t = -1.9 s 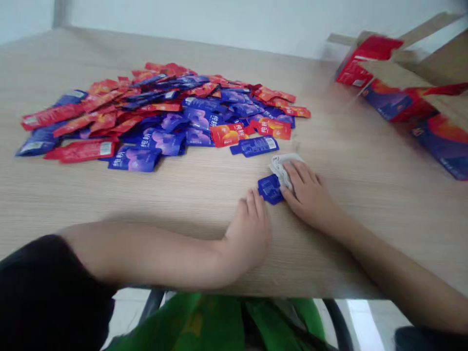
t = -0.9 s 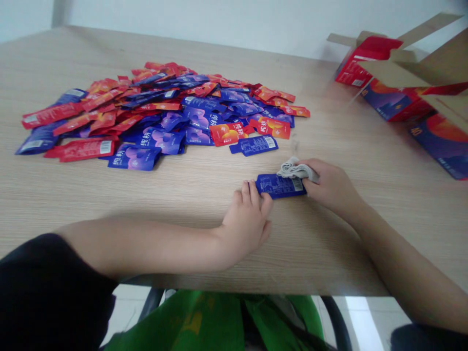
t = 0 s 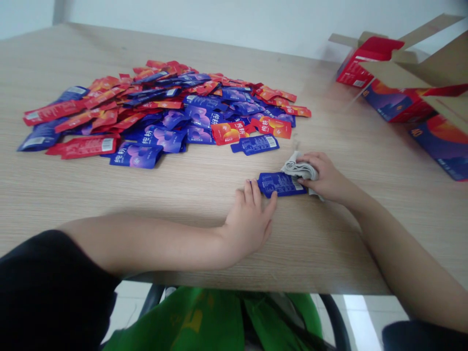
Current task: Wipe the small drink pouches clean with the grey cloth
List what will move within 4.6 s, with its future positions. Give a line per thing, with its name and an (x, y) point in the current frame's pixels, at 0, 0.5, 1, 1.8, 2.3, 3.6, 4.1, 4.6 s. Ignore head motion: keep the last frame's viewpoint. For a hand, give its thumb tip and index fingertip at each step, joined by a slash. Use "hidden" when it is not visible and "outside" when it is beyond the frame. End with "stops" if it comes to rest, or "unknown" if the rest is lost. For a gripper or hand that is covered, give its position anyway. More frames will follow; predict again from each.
grey cloth: (300, 170) (304, 166) (298, 169) (299, 167) (302, 171) (307, 177) (303, 169) (299, 169)
right hand: (299, 179)/(295, 164) (300, 172)/(298, 161) (297, 175)/(294, 164) (295, 172)/(295, 162) (295, 181)/(296, 167) (299, 192)/(296, 166) (297, 173)/(298, 164) (295, 173)/(294, 163)

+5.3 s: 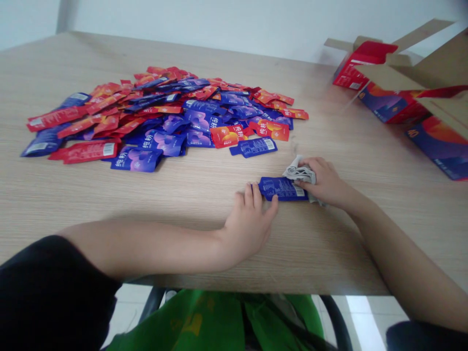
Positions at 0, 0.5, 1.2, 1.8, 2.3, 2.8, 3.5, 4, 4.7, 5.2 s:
grey cloth: (301, 174) (302, 179) (304, 182) (325, 165) (268, 184) (268, 185) (267, 184) (292, 183) (283, 182) (277, 177)
blue drink pouch: (283, 189) (282, 190) (280, 190) (287, 190) (299, 183) (299, 183) (300, 182) (275, 193) (270, 194) (266, 191)
left hand: (268, 224)/(275, 196) (268, 227)/(274, 198) (269, 225)/(274, 197) (269, 219)/(267, 199) (266, 218)/(263, 203) (265, 220)/(263, 204) (264, 219)/(263, 204) (264, 220)/(265, 199) stops
right hand: (295, 180)/(295, 168) (297, 188)/(296, 172) (299, 197)/(296, 171) (315, 165)/(315, 152) (269, 204)/(263, 178) (268, 206)/(259, 184) (268, 205)/(260, 184) (278, 205)/(287, 173) (270, 205)/(275, 176) (272, 193)/(274, 170)

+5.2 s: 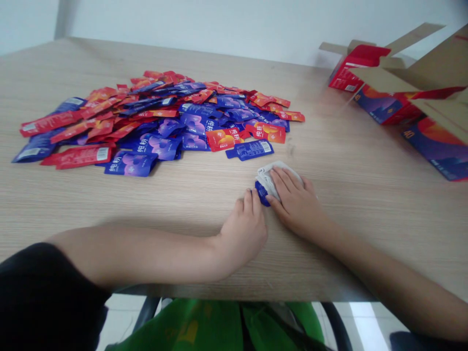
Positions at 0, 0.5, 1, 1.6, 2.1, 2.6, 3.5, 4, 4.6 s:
grey cloth: (274, 179) (279, 174) (281, 175) (283, 175) (282, 174) (287, 176) (284, 179) (268, 182) (278, 181)
blue drink pouch: (263, 193) (267, 192) (267, 191) (268, 191) (268, 190) (270, 190) (268, 191) (293, 178) (266, 193)
right hand: (269, 196)/(271, 173) (272, 190)/(275, 170) (275, 191)/(278, 170) (277, 191)/(280, 170) (277, 193)/(280, 171) (278, 193)/(283, 172) (274, 199)/(278, 175) (268, 205)/(266, 181) (274, 201)/(273, 178)

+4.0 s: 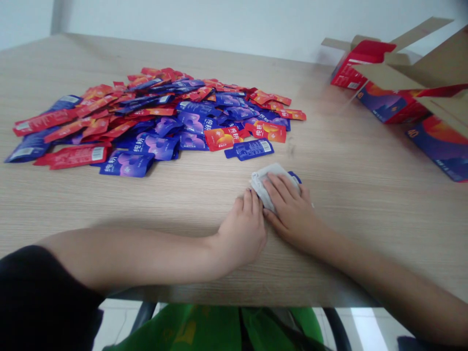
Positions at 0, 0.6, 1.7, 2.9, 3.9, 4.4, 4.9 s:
grey cloth: (268, 182) (278, 181) (267, 181) (286, 172) (287, 173) (280, 176) (275, 180)
blue drink pouch: (293, 178) (266, 194) (295, 178) (272, 191) (274, 190) (267, 192) (263, 192)
right hand: (268, 206)/(265, 181) (274, 202)/(273, 178) (270, 204)/(267, 181) (282, 191)/(288, 167) (284, 189)/(291, 168) (276, 199)/(275, 176) (273, 202)/(272, 178)

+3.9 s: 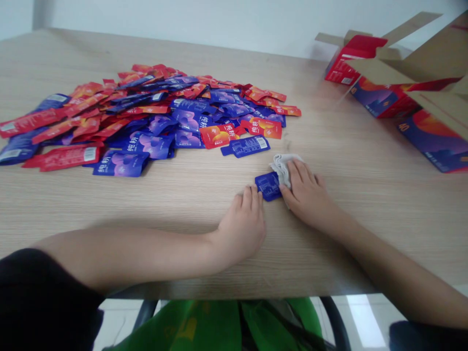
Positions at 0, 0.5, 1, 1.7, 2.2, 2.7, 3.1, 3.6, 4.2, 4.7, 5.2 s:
grey cloth: (284, 169) (276, 173) (271, 177) (284, 169) (284, 171) (286, 170) (274, 175) (280, 175) (281, 170) (261, 185) (265, 178)
blue drink pouch: (271, 186) (265, 188) (260, 189) (271, 186) (269, 186) (270, 187) (263, 189) (266, 187) (267, 185) (284, 173) (261, 193)
right hand: (281, 185)/(288, 164) (273, 195)/(271, 172) (270, 198)/(268, 174) (279, 188)/(281, 165) (280, 191)/(285, 166) (281, 188)/(285, 166) (273, 197)/(272, 172) (278, 197)/(279, 172) (282, 190)/(285, 161) (270, 197)/(258, 175) (271, 197)/(260, 175)

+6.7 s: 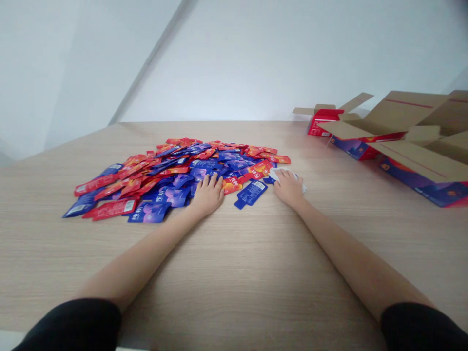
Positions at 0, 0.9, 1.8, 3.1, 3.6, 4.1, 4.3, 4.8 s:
grey cloth: (284, 178) (274, 181) (278, 180) (249, 216) (259, 213) (262, 215) (273, 210) (271, 212)
red drink pouch: (231, 184) (259, 224) (262, 211) (268, 212) (249, 226) (247, 225) (253, 223) (251, 224)
left hand: (223, 189)/(221, 178) (256, 225)/(259, 210) (260, 228)/(262, 212) (254, 260)/(251, 227) (255, 266)/(248, 231) (256, 268)/(248, 230) stops
right hand: (277, 180)/(275, 171) (273, 189)/(271, 175) (285, 188)/(280, 180) (253, 231)/(246, 211) (259, 229)/(258, 209) (258, 234)/(257, 212) (265, 227)/(269, 207) (263, 229)/(267, 209)

